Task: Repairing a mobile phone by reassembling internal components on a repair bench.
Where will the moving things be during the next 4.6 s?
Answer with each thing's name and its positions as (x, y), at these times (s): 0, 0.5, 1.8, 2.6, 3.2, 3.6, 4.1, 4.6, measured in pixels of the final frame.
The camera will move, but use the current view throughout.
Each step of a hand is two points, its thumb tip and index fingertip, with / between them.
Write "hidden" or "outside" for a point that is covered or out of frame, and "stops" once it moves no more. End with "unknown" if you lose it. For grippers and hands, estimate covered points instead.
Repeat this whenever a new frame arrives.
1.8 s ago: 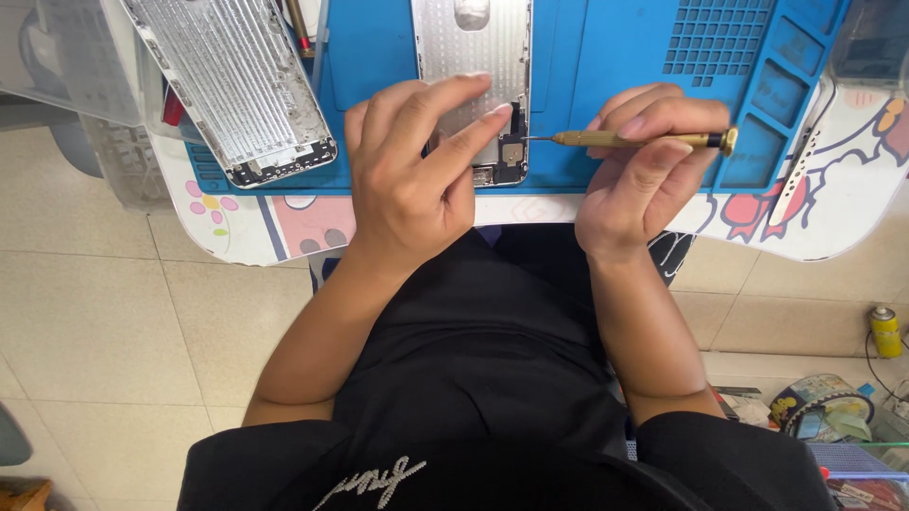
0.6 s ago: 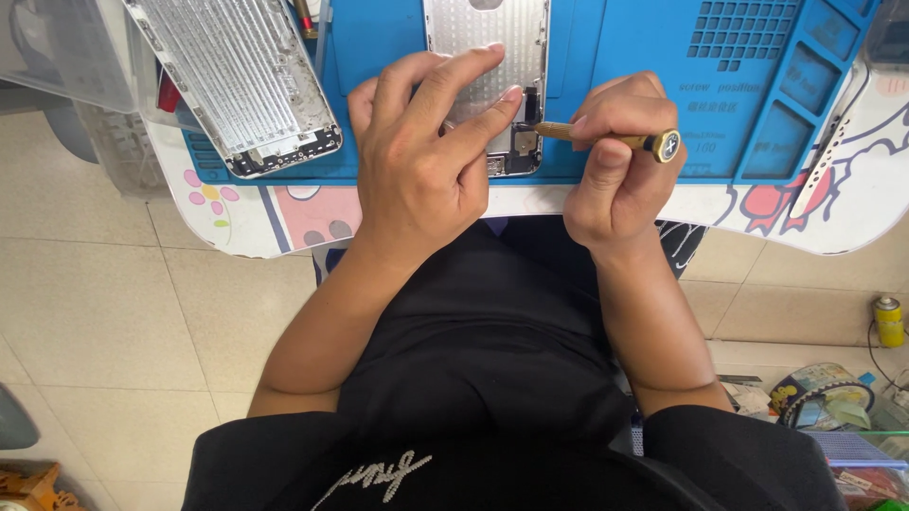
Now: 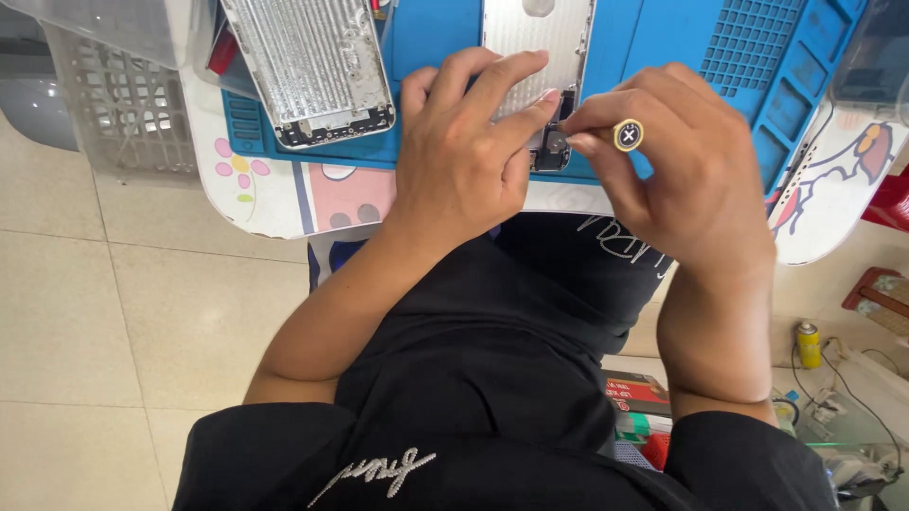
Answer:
gold precision screwdriver: (596, 132) (601, 135) (586, 138) (619, 174) (585, 136) stops
left hand: (517, 143)/(551, 101) (536, 163)/(551, 106) (542, 164)/(549, 110) (566, 159)/(580, 106) (571, 140)/(577, 102) (573, 145)/(578, 108) stops
right hand: (581, 126)/(592, 122) (584, 134)/(611, 126) (567, 127)/(605, 127) (586, 161)/(592, 148) (569, 150)/(588, 142) (565, 153)/(590, 144) (579, 144)/(602, 136) (669, 89)/(675, 83)

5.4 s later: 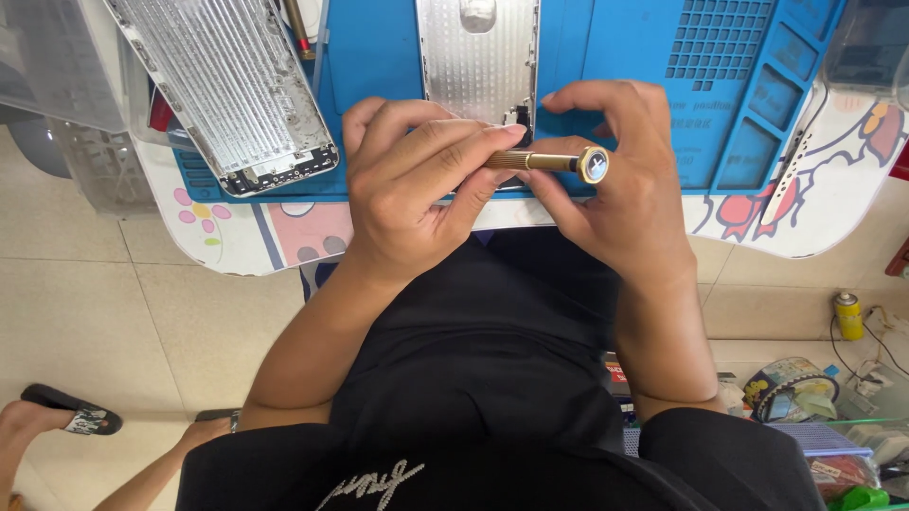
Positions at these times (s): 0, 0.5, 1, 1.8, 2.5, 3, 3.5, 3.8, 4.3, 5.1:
gold precision screwdriver: (533, 160) (534, 161) (540, 157) (538, 157) (543, 173) (657, 202) (701, 178) (690, 179) (665, 170) (664, 166)
left hand: (511, 168)/(513, 131) (512, 168)/(512, 132) (511, 168)/(512, 133) (514, 171)/(512, 135) (521, 179)/(523, 149) (551, 208)/(560, 167) (516, 165)/(542, 133) (520, 166)/(542, 135) (521, 167)/(543, 144) (520, 166)/(544, 147)
right hand: (526, 174)/(530, 152) (523, 165)/(533, 145) (539, 166)/(555, 149) (556, 160)/(565, 138) (624, 142)/(643, 127) (626, 222)/(621, 195) (727, 192)/(694, 164) (714, 187)/(681, 165) (676, 172)/(646, 160) (676, 169)/(644, 156)

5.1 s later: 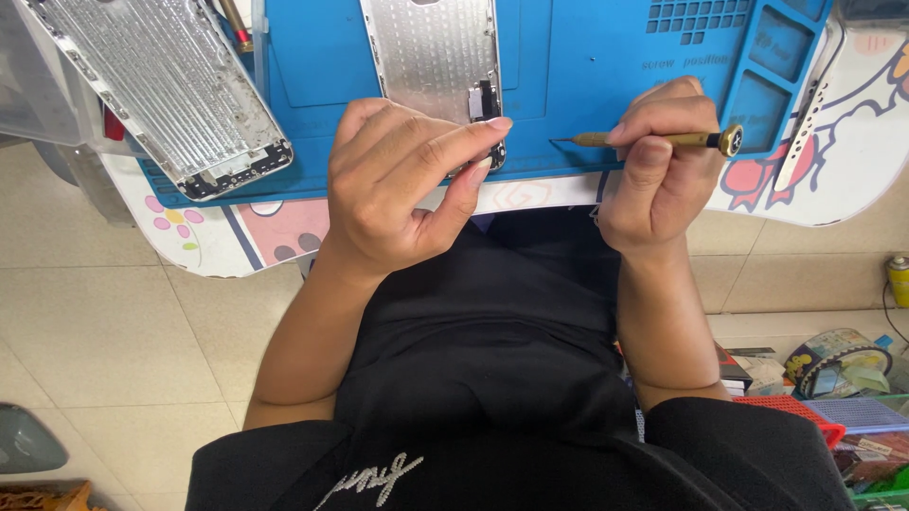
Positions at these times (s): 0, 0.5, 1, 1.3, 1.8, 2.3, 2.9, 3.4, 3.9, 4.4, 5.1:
gold precision screwdriver: (642, 139) (641, 152) (614, 167) (619, 167) (615, 166) (614, 165) (584, 179) (574, 179) (544, 188) (494, 182) (510, 200)
left hand: (481, 153)/(499, 131) (514, 182)/(501, 141) (513, 174)/(498, 156) (509, 172)/(496, 160) (511, 172)/(498, 160) (515, 195)/(499, 142) (478, 146)/(484, 89) (482, 148)/(485, 108) (476, 153)/(482, 117) (468, 149)/(473, 118) (471, 152)/(476, 124)
right hand: (652, 141)/(624, 130) (664, 159)/(637, 130) (640, 176)/(612, 152) (647, 175)/(618, 151) (642, 172)/(613, 150) (643, 172)/(613, 151) (582, 189)/(569, 163) (564, 189)/(561, 164) (518, 184)/(525, 171) (491, 198)/(527, 188) (492, 201)/(524, 193)

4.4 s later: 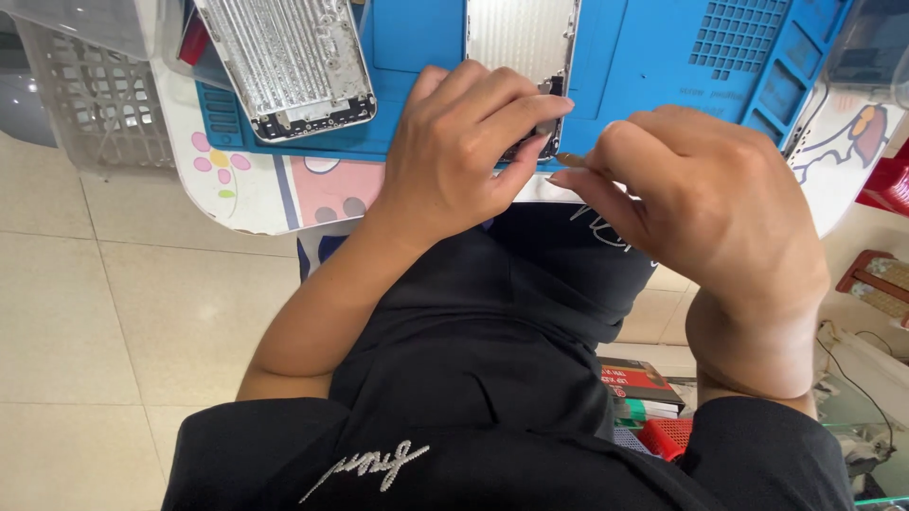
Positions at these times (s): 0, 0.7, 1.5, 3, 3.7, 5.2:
gold precision screwdriver: (579, 163) (591, 181) (720, 132) (719, 132) (663, 156) (657, 156)
left hand: (539, 135)/(562, 104) (541, 138)/(563, 110) (549, 136)/(564, 102) (551, 135)/(570, 108) (567, 164)/(569, 143) (563, 161)/(560, 152)
right hand: (568, 179)/(616, 170) (572, 181)/(608, 175) (716, 122)/(736, 113) (721, 126)/(710, 122) (691, 152)/(656, 148) (677, 156)/(647, 148)

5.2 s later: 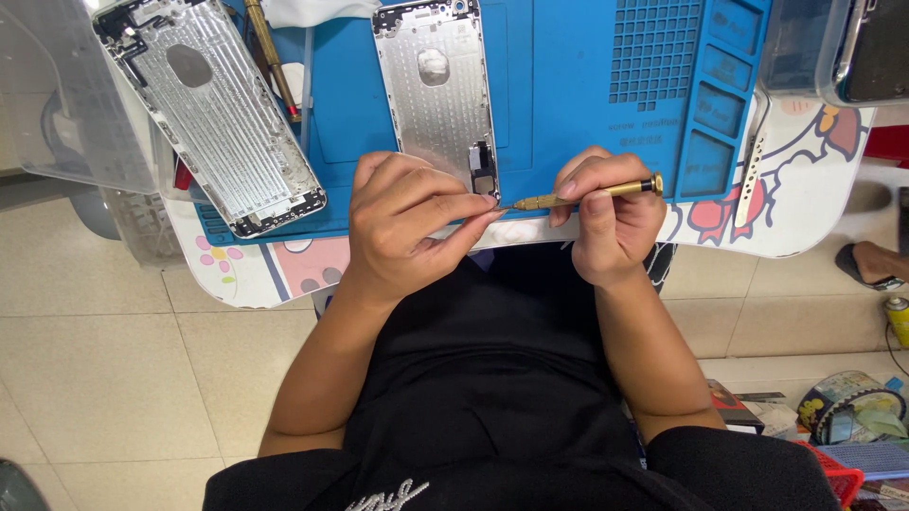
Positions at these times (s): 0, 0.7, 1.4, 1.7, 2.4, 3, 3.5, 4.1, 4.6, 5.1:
gold precision screwdriver: (579, 196) (585, 194) (567, 194) (566, 192) (563, 180) (553, 200) (551, 201) (552, 204) (544, 195) (535, 200)
left hand: (496, 212)/(485, 207) (498, 233)/(485, 204) (439, 218)/(460, 182) (447, 217)/(462, 182) (450, 196)/(462, 162) (455, 195)/(467, 159) (415, 185)/(442, 149) (423, 191)/(440, 151) (423, 182)/(449, 147) (422, 183)/(449, 148)
right hand: (593, 195)/(574, 188) (598, 192)/(581, 185) (572, 189)/(557, 186) (570, 185)/(556, 183) (566, 184)/(563, 170) (547, 207)/(541, 186) (546, 205)/(541, 188) (555, 214)/(547, 183) (543, 207)/(538, 184) (526, 207)/(524, 186)

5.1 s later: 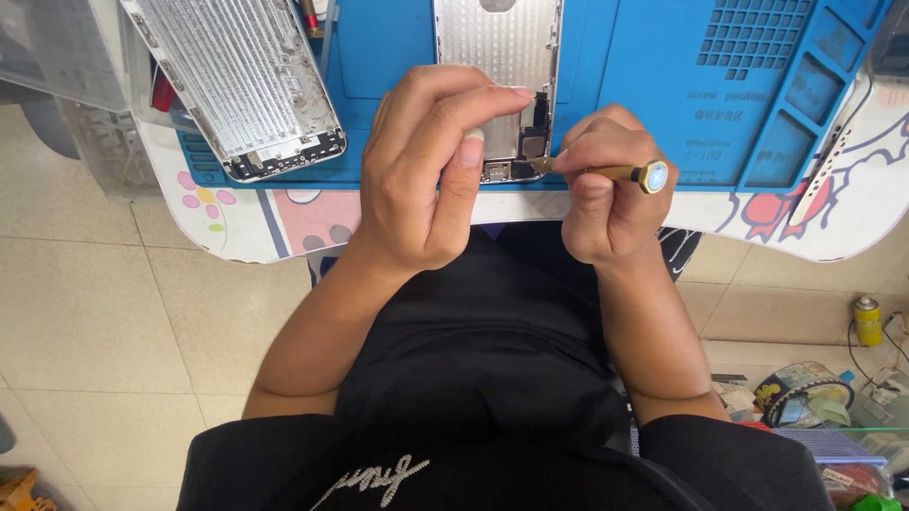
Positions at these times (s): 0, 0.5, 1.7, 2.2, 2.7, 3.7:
gold precision screwdriver: (594, 170) (589, 173) (522, 177) (539, 176) (536, 179) (555, 173)
left hand: (475, 134)/(514, 94) (478, 134)/(514, 95) (473, 157)/(497, 109) (474, 157)/(491, 102) stops
right hand: (586, 178)/(579, 152) (576, 180)/(574, 157) (529, 189)/(574, 182) (526, 185)/(574, 168) (535, 198)/(582, 175) (584, 191)/(581, 169)

